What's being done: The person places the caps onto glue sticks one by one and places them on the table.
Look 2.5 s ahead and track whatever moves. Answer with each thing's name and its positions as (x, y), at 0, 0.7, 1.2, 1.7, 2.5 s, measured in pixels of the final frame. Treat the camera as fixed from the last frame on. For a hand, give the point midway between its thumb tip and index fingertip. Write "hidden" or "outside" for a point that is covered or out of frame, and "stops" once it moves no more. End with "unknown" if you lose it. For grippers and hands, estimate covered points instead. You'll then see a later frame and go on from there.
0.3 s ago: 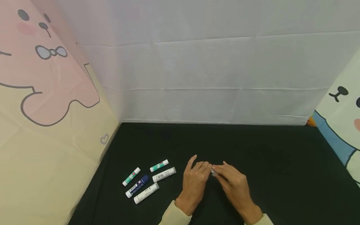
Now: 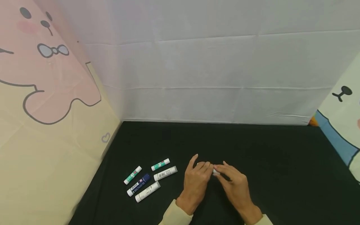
green and white glue stick: (206, 167) (199, 175) (186, 174) (178, 178) (170, 181)
white glue stick cap: (215, 171) (206, 175) (194, 172) (184, 176) (177, 178)
left hand: (209, 167) (201, 175) (189, 176) (179, 179) (172, 182)
right hand: (214, 171) (206, 177) (210, 176) (212, 176) (223, 173)

